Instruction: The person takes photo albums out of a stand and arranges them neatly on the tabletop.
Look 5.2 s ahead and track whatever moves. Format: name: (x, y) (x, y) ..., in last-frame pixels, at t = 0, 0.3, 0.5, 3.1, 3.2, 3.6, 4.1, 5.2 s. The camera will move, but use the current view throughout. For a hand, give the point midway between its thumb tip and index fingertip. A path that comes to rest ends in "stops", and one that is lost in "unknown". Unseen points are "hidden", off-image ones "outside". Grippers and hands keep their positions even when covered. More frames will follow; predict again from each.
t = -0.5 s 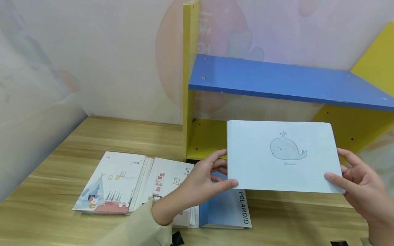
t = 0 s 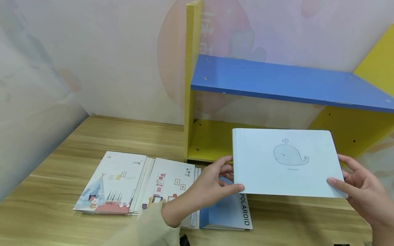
pale blue whale photo album: (287, 163) (288, 167) (289, 169) (290, 194) (290, 194) (290, 197) (290, 200) (290, 201)
left hand: (234, 170) (236, 174) (236, 176) (246, 201) (246, 202) (248, 205) (249, 208) (249, 203)

